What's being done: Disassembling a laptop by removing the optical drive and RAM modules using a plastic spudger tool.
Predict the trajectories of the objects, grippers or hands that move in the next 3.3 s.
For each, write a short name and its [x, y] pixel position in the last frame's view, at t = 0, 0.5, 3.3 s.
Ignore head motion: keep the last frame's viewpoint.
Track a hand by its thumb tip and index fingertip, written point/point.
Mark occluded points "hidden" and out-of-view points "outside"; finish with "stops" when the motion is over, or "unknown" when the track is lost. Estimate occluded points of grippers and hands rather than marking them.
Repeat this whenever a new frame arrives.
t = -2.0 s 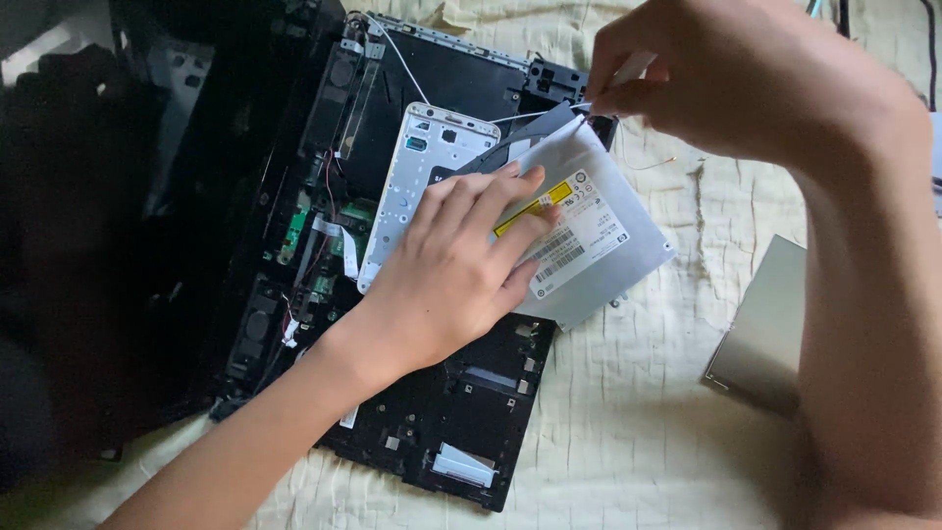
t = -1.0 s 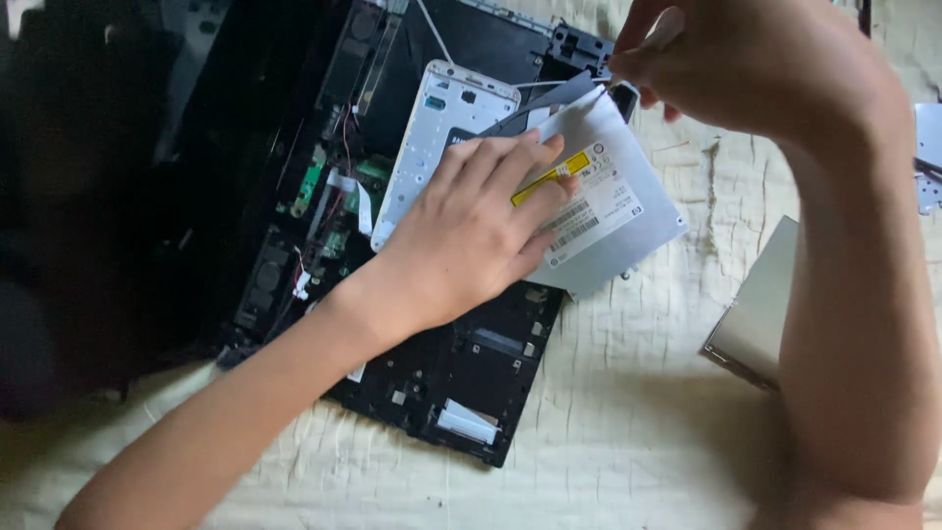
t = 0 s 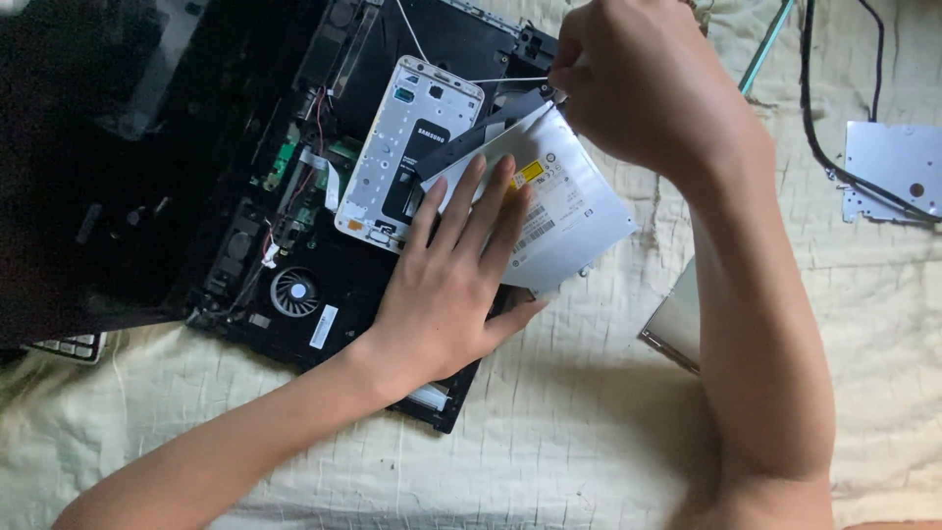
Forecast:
silver optical drive: [533, 197] [533, 198] [532, 168]
left hand: [544, 300]/[519, 187] [538, 300]/[517, 189] [531, 278]/[523, 162]

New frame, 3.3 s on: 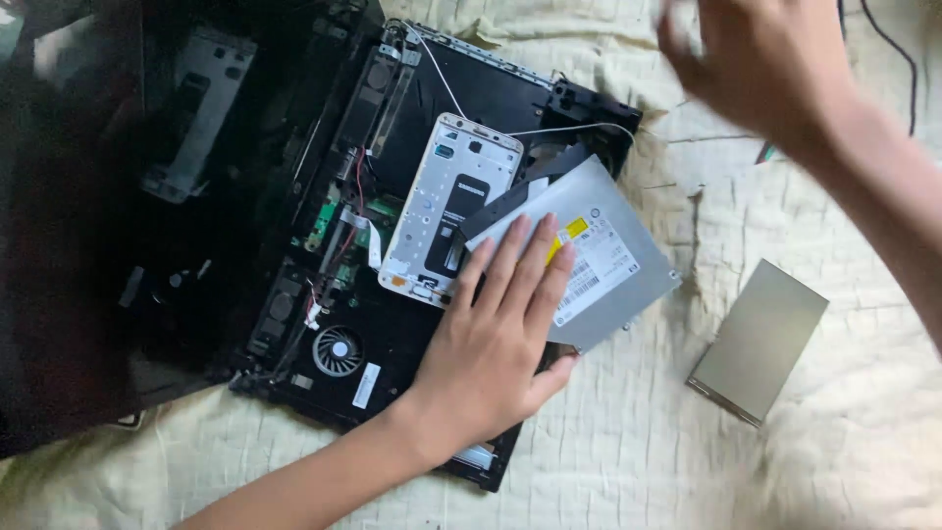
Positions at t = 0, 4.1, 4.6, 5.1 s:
white Samsung phone frame: [450, 211] [510, 281] [683, 315] [726, 296]
left hand: [577, 360]/[566, 247] [495, 343]/[476, 234] [645, 355]/[674, 268] [534, 419]/[552, 360]

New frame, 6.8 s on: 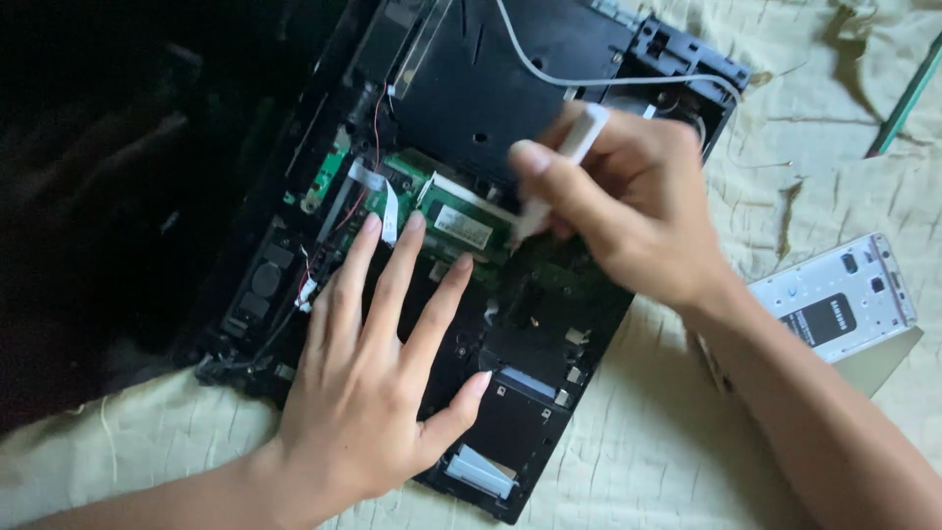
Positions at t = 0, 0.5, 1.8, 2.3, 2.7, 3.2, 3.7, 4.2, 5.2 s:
white spudger tool: [558, 172] [535, 196] [450, 259] outside outside [542, 225] [536, 221] [522, 214] [558, 195]
green RAM module with white label: [465, 224] [465, 224] [463, 209] [834, 87] [793, 212] stops
left hand: [482, 383]/[466, 258] [481, 384]/[468, 263] [489, 430]/[451, 367] [486, 442]/[451, 378] [480, 428]/[445, 362] [480, 396]/[483, 308] [474, 394]/[481, 307] stops
right hand: [526, 162]/[532, 189] [495, 208]/[527, 232] [450, 273]/[465, 295] [913, 66]/[935, 103] outside [503, 242]/[528, 261] [505, 225]/[521, 248] [492, 224]/[512, 248] [512, 212]/[521, 203]

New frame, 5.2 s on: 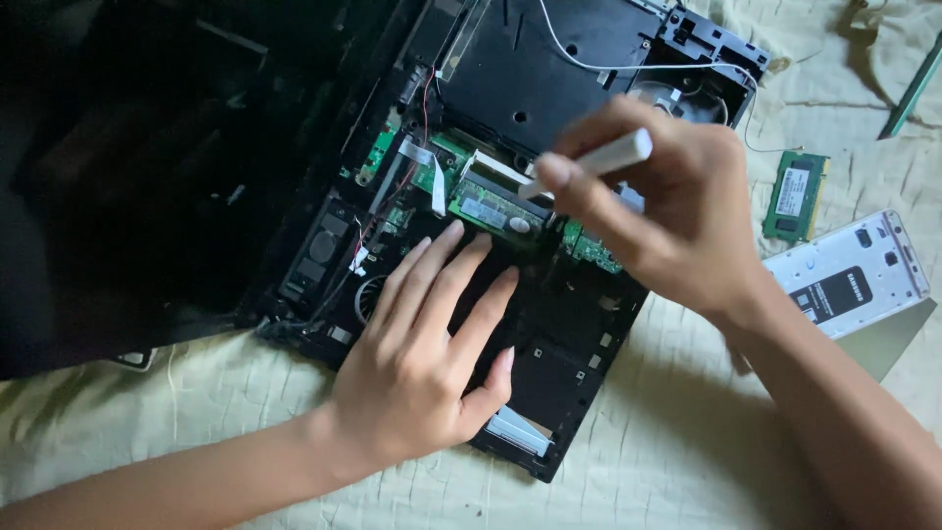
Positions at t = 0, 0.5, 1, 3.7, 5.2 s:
white spudger tool: [589, 163] [513, 255] hidden hidden hidden
green RAM module with round sticker: [496, 213] [496, 213] [494, 202] [903, 171] [903, 171]
left hand: [502, 354]/[510, 271] [509, 350]/[504, 279] [510, 388]/[527, 351] [556, 457]/[566, 450] [539, 468]/[571, 448]
right hand: [545, 179]/[553, 171] [519, 267]/[512, 269] [524, 291]/[494, 215] unknown

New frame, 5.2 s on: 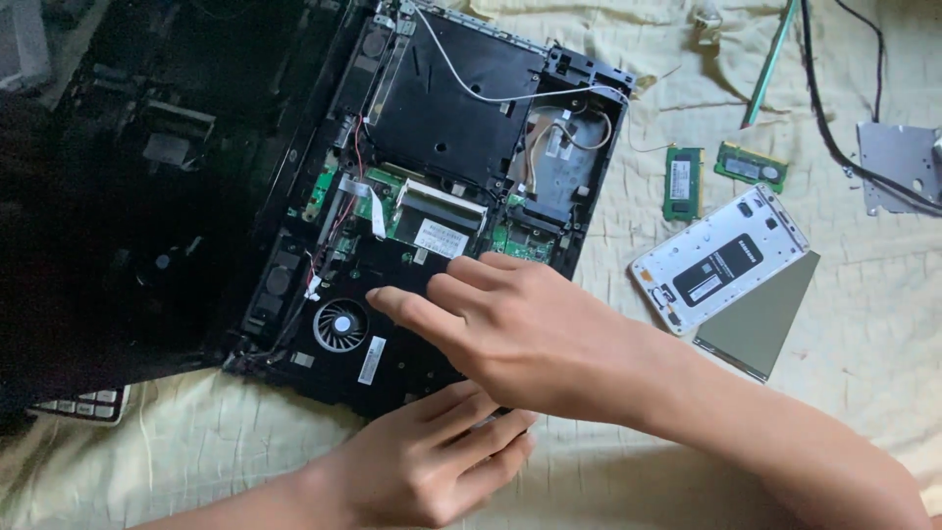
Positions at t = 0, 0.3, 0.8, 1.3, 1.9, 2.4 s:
right hand: [446, 345]/[381, 281] [416, 316]/[420, 282] [456, 317]/[427, 293] [445, 348]/[416, 309] [444, 329]/[432, 309] [449, 328]/[401, 290]

